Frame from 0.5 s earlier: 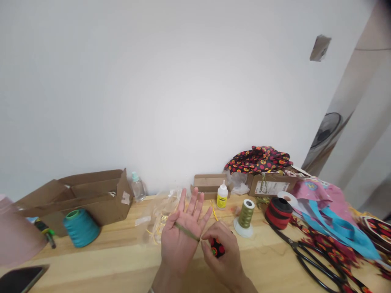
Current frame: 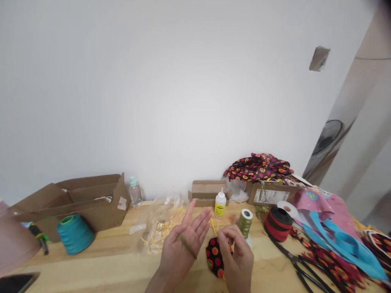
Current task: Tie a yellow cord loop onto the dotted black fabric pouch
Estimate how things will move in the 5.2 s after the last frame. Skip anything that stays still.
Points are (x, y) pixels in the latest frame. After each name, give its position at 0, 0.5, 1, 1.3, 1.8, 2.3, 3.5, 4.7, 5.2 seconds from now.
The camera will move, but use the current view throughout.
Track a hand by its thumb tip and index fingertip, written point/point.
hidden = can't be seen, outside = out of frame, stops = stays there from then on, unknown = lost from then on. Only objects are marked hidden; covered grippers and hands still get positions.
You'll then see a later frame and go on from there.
olive green thread bundle: (188, 247) (187, 248) (183, 249) (183, 250) (185, 253) (185, 250) (194, 254) (184, 257) (197, 256)
left hand: (187, 221)/(196, 200) (190, 229)/(196, 204) (183, 233)/(181, 203) (185, 237)/(182, 204) (190, 241)/(188, 205) (189, 231)/(187, 203) (193, 225)/(200, 196) (175, 209)/(219, 224) (193, 217)/(227, 238)
right hand: (220, 235)/(217, 241) (200, 248)/(197, 253) (204, 245)/(203, 254) (195, 257)/(193, 256) (191, 255)/(191, 261) (194, 251)/(196, 263) (192, 262)/(185, 254) unknown

